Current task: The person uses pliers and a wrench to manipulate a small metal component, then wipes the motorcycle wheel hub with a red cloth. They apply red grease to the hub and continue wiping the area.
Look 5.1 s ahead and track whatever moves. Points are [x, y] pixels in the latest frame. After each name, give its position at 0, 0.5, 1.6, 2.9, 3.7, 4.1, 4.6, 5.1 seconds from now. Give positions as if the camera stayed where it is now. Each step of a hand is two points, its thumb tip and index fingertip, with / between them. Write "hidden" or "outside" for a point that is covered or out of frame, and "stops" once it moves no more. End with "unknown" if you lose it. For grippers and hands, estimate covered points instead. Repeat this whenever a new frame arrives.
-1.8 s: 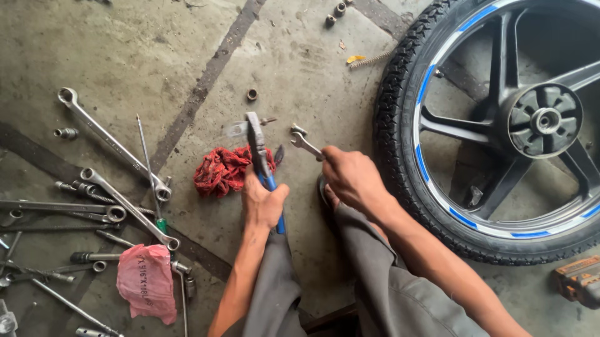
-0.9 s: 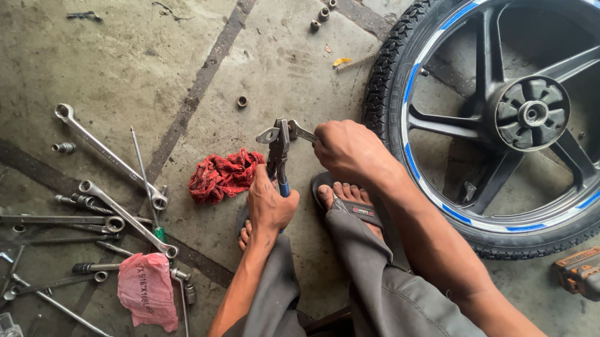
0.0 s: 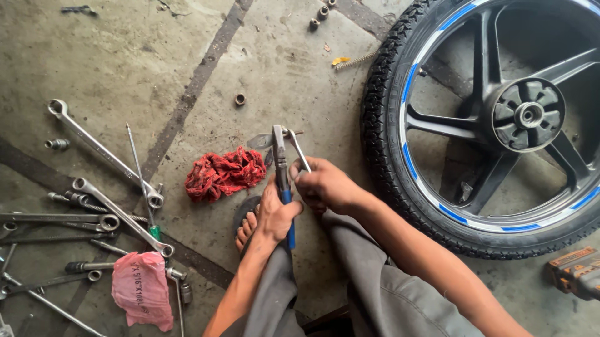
blue-handled pliers: [283, 182] [295, 199] [292, 190] [298, 197] stops
small open-ended wrench: [301, 155] [326, 127] [323, 135] [279, 121] stops
flat metal bracket with threaded stud: [270, 139] [301, 153] [292, 144] [298, 150] stops
left hand: [301, 203]/[292, 183] [302, 227]/[290, 198] [304, 215]/[296, 203] [308, 225]/[303, 200] [309, 225]/[301, 201] [309, 224]/[304, 193] [310, 225]/[304, 198] [311, 225]/[304, 199]
right hand: [299, 184]/[296, 182] [328, 91]/[327, 84] [329, 137]/[323, 126] [324, 152]/[324, 144] [323, 147]/[321, 145] [328, 156]/[326, 143] [331, 154]/[334, 148] [328, 147]/[329, 146]

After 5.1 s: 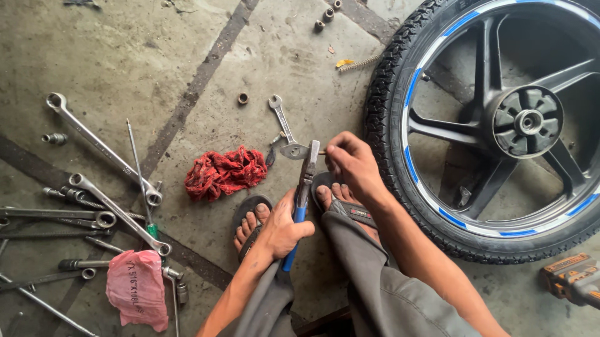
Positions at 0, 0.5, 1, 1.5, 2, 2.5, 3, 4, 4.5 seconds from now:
blue-handled pliers: [302, 199] [300, 197] [302, 199] [302, 200] [301, 201] [302, 209] [297, 222] [288, 216] [267, 200]
flat metal bracket with threaded stud: [303, 152] [300, 151] [302, 152] [302, 154] [303, 154] [309, 163] [313, 180] [294, 171] [254, 158]
left hand: [312, 225]/[305, 200] [311, 224]/[303, 205] [312, 225]/[304, 205] [310, 225]/[304, 205] [310, 228]/[303, 207] [306, 236]/[299, 213] [298, 251]/[291, 231] [295, 241]/[289, 220] [283, 223]/[270, 208]
right hand: [330, 148]/[331, 147] [336, 151]/[334, 148] [336, 157]/[336, 149] [334, 153]/[336, 152] [336, 150]/[332, 159] [336, 165]/[331, 175] [335, 199]/[333, 193] [325, 152]/[321, 173] [296, 137]/[301, 131]

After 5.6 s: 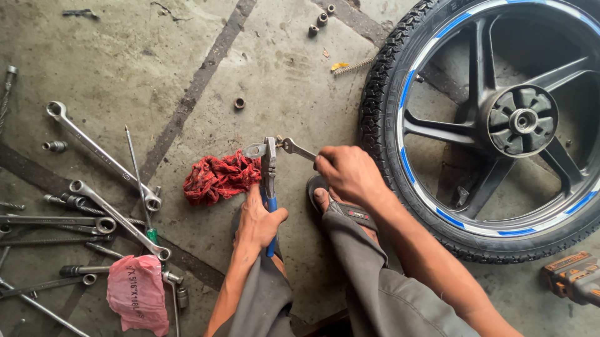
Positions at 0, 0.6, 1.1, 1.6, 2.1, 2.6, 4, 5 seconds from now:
blue-handled pliers: [270, 191] [271, 192] [264, 197] [275, 229] [266, 202] [279, 204] [273, 235] [278, 224]
small open-ended wrench: [309, 155] [296, 165] [303, 142] [312, 172] [318, 126] [314, 143] stops
flat metal bracket with threaded stud: [262, 149] [261, 149] [260, 151] [280, 171] [260, 156] [281, 158] [293, 190] [297, 175]
left hand: [283, 210]/[265, 193] [288, 216]/[278, 197] [275, 219]/[263, 195] [284, 259]/[283, 216] [279, 229]/[272, 209] [288, 230]/[279, 203] [271, 266]/[282, 237] [282, 251]/[285, 232]
right hand: [318, 158]/[321, 163] [307, 195]/[307, 192] [326, 142]/[319, 131] [305, 157]/[290, 151] [331, 150]/[335, 150] [310, 149]/[311, 166] [317, 197]/[336, 212] [317, 194]/[329, 197]

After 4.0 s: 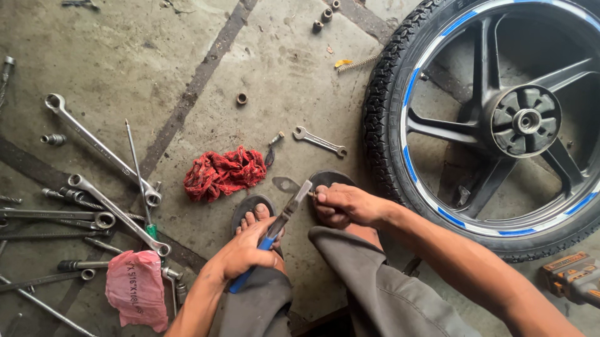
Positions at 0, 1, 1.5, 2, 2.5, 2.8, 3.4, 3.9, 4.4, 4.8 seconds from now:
blue-handled pliers: [274, 232] [279, 221] [274, 223] [280, 220] [281, 223] [276, 225] [276, 201] [270, 183] [273, 181] [275, 180]
flat metal bracket with threaded stud: [293, 187] [298, 172] [292, 174] [297, 170] [302, 174] [297, 176] [275, 154] [262, 140] [270, 139] [274, 137]
left hand: [271, 263]/[282, 234] [283, 248]/[285, 229] [274, 254]/[280, 233] [283, 248]/[286, 226] [282, 255]/[287, 232] [277, 255]/[285, 232] [288, 224]/[277, 212] [284, 200]/[268, 188] [283, 200]/[263, 182] [284, 198]/[262, 179]
right hand: [318, 195]/[337, 209] [318, 191]/[330, 195] [314, 184]/[335, 201] [322, 174]/[334, 204] [323, 187]/[337, 205] [327, 181]/[342, 203] [325, 146]/[335, 142] [325, 144]/[330, 139] [319, 149]/[321, 146] [322, 143]/[324, 140]

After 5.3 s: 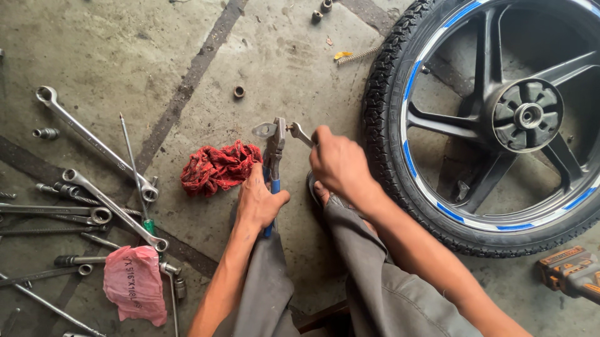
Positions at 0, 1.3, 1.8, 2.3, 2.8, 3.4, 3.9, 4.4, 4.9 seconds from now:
blue-handled pliers: [275, 172] [281, 206] [276, 179] [273, 187] [267, 182] [267, 184] [263, 184] stops
small open-ended wrench: [310, 142] [323, 143] [314, 143] [305, 156] [305, 162] [305, 160] [310, 162] stops
flat metal bracket with threaded stud: [271, 129] [289, 156] [266, 136] [260, 149] [255, 143] [261, 148] [258, 145] [259, 149] [263, 152]
left hand: [285, 193]/[266, 177] [281, 238]/[287, 216] [291, 199]/[273, 186] [289, 207]/[267, 177] [283, 202]/[266, 178] [278, 203]/[261, 180] [273, 201]/[259, 178] [272, 203]/[257, 180] [263, 198]/[251, 178]
right hand: [318, 147]/[323, 142] [313, 130]/[303, 119] [326, 164]/[330, 154] [306, 181]/[295, 184] [305, 184]/[298, 186] [307, 178]/[296, 180] [314, 181]/[298, 181] [310, 180]/[296, 179] [313, 174]/[299, 177]

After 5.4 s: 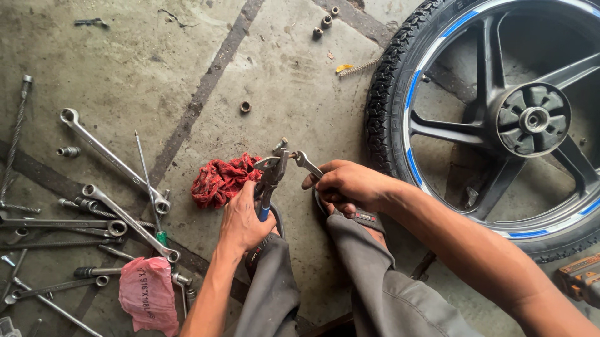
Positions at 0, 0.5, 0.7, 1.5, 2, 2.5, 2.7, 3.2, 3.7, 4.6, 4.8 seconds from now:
blue-handled pliers: [266, 195] [261, 194] [266, 196] [272, 196] [273, 200] [273, 199] [282, 194] [276, 195] [278, 194] [282, 201] [289, 205]
small open-ended wrench: [314, 170] [319, 158] [326, 157] [319, 153] [314, 153] [314, 157] [317, 157] [320, 158] [316, 157] [321, 164] [325, 172]
flat metal bracket with threaded stud: [271, 162] [257, 150] [262, 153] [277, 160] [281, 165] [268, 160] [281, 160] [270, 157] [271, 155] [276, 162] [279, 166]
left hand: [270, 209]/[256, 192] [273, 212]/[262, 193] [276, 213]/[264, 198] [274, 214]/[260, 191] [273, 215]/[260, 196] [284, 218]/[266, 197] [290, 215]/[272, 195] [286, 214]/[268, 194] [289, 213]/[271, 192] [296, 223]/[277, 202] [303, 228]/[283, 201]
right hand: [320, 186]/[306, 188] [324, 167]/[323, 177] [336, 169]/[335, 164] [328, 156]/[339, 158] [325, 153]/[337, 155] [324, 167]/[332, 170] [328, 161]/[336, 163] [330, 165]/[338, 169] [326, 167]/[334, 170] [326, 172]/[331, 171] [329, 188]/[322, 189]

